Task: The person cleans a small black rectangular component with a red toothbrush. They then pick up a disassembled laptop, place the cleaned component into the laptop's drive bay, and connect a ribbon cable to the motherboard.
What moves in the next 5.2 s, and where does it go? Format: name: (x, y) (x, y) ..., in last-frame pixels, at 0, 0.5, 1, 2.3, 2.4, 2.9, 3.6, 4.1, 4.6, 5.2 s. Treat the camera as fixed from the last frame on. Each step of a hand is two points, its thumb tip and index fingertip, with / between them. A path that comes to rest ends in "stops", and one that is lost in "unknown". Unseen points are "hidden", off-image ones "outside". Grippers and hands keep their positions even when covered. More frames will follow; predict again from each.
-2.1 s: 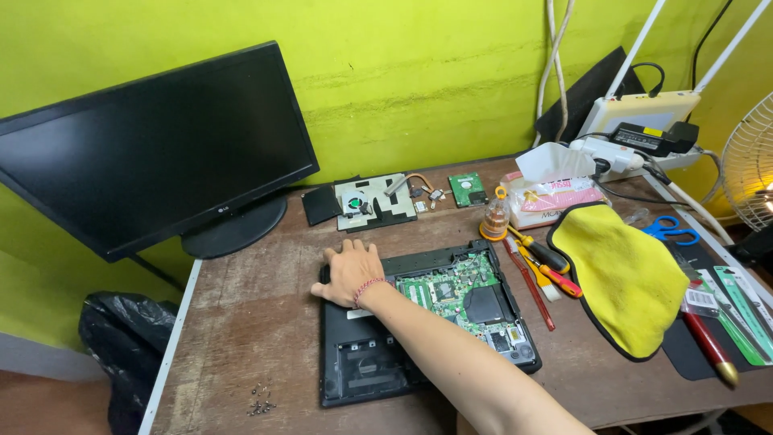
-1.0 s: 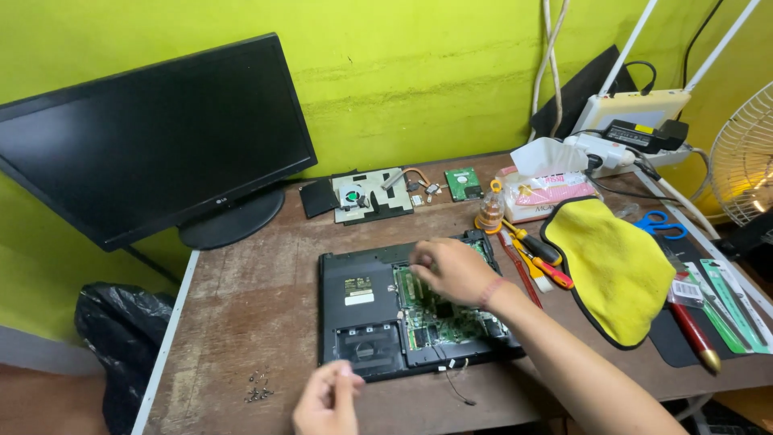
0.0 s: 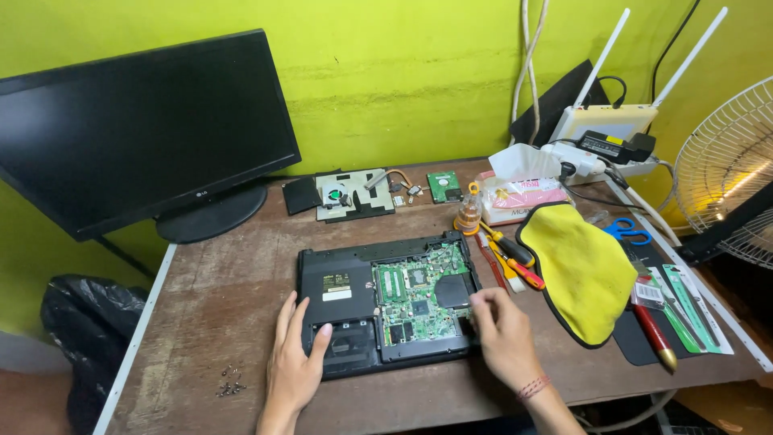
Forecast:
short thin cable with white connector: hidden hidden hidden hidden (453, 361) (402, 304) (344, 241) (320, 251) (331, 241) (344, 228)
long thin black wire: (473, 294) (526, 262) (456, 197) (387, 249) (384, 247) (366, 232) stops
left hand: (325, 327)/(307, 300) (323, 322)/(309, 299) (375, 265)/(375, 249) (319, 297)/(316, 279) (319, 296)/(316, 279) (318, 297)/(316, 280) (312, 294)/(312, 278) stops
right hand: (473, 302)/(469, 310) (547, 276)/(539, 271) (472, 183)/(459, 176) (423, 239)/(444, 273) (422, 255)/(444, 280) (430, 353)/(444, 353) (340, 239)/(334, 225) (317, 246)/(335, 253) (318, 241)/(323, 247) (351, 218)/(344, 221)

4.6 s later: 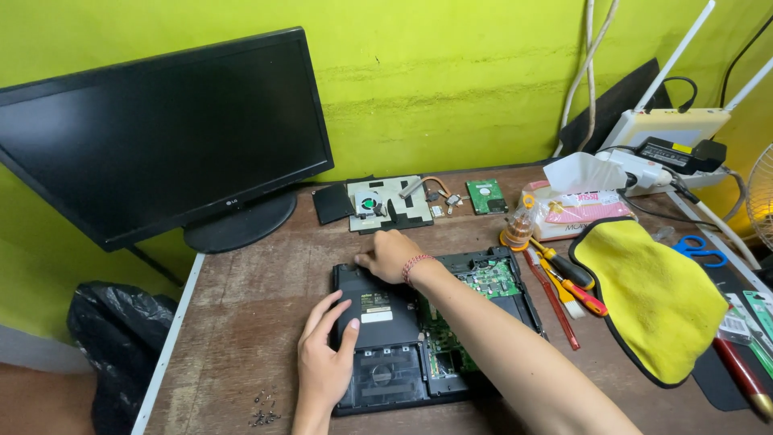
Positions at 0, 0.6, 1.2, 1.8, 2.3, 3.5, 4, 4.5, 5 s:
2.5-inch laptop hard drive: (486, 196) (486, 196) (486, 196) (486, 196) (480, 191) (451, 193) (432, 336) (429, 371) (442, 387)
short thin cable with white connector: (368, 257) (382, 244) (373, 251) stops
left hand: (353, 318)/(351, 301) (351, 319)/(351, 301) (345, 323)/(340, 297) (330, 298)/(322, 280) (337, 299)/(331, 279) (333, 301)/(337, 286) (406, 355)/(404, 328) (390, 367)/(397, 349) (418, 389)/(397, 341)
right hand: (357, 259)/(360, 265) (392, 234)/(385, 237) (503, 291)/(512, 264) (488, 259)/(485, 241) (470, 206)/(480, 192) (448, 197)/(465, 173) (441, 336)/(441, 296) (455, 392)/(442, 345) (467, 370)/(461, 379)

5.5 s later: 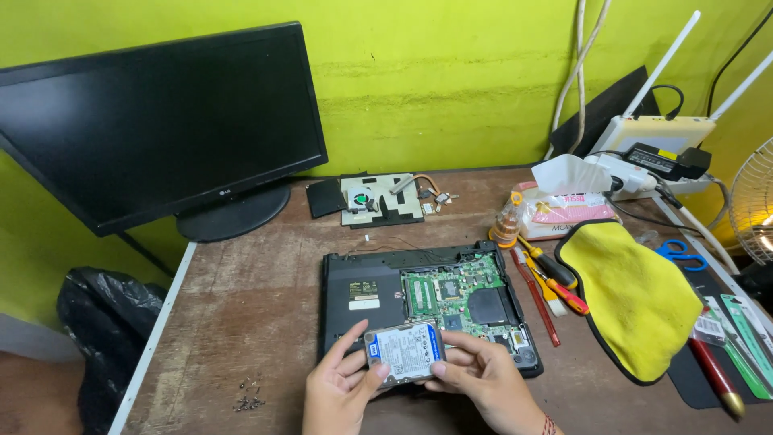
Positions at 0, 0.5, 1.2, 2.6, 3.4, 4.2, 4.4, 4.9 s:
2.5-inch laptop hard drive: (405, 354) (379, 373) (363, 371) (372, 357) (371, 363) (371, 359) stops
left hand: (388, 368)/(368, 322) (375, 408)/(362, 347) (337, 358)/(346, 357) (359, 390)/(356, 331) (359, 398)/(356, 344) (360, 394)/(353, 338) (359, 392)/(351, 338) (359, 389)/(350, 332)
right hand: (435, 366)/(429, 332) (408, 392)/(410, 344) (421, 373)/(412, 369) (433, 371)/(425, 364) stops

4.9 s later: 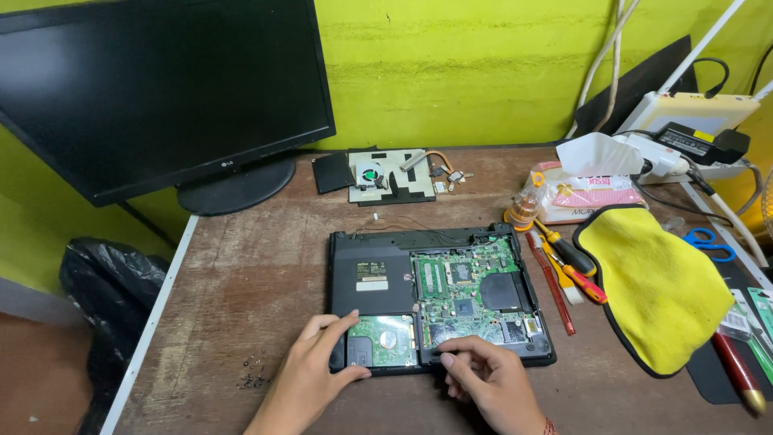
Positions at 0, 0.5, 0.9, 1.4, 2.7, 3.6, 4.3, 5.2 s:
2.5-inch laptop hard drive: (380, 341) (381, 341) (382, 341) (380, 348) (367, 354) (369, 353) (378, 356) (384, 350)
left hand: (367, 373)/(358, 314) (377, 372)/(351, 337) (365, 366)/(355, 347) (369, 373)/(347, 332) (353, 386)/(341, 328) (360, 384)/(342, 350) (375, 388)/(354, 359) (385, 379)/(356, 355)
right hand: (445, 358)/(436, 352) (446, 359)/(438, 353) (448, 355)/(438, 352) (403, 371)/(410, 340) (394, 372)/(400, 353) (393, 379)/(405, 358) (399, 384)/(414, 360) (403, 381)/(423, 352)

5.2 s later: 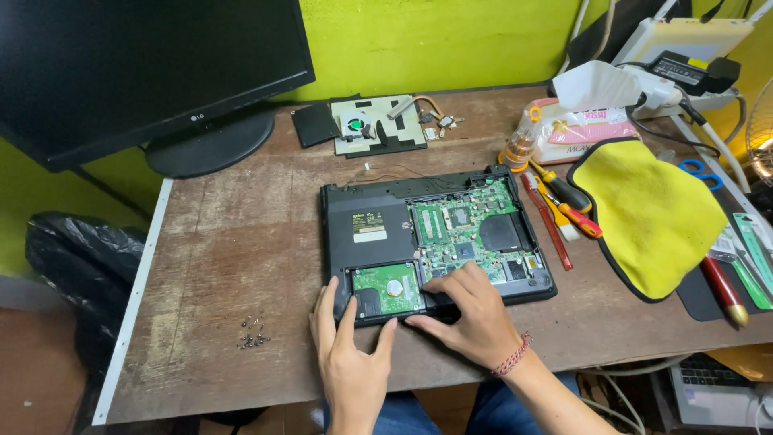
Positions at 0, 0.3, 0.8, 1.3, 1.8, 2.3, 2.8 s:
left hand: (389, 319)/(359, 299) (380, 324)/(358, 301) (371, 325)/(359, 307) (364, 327)/(356, 313) (357, 327)/(357, 318) (363, 328)/(356, 312) (369, 325)/(358, 305)

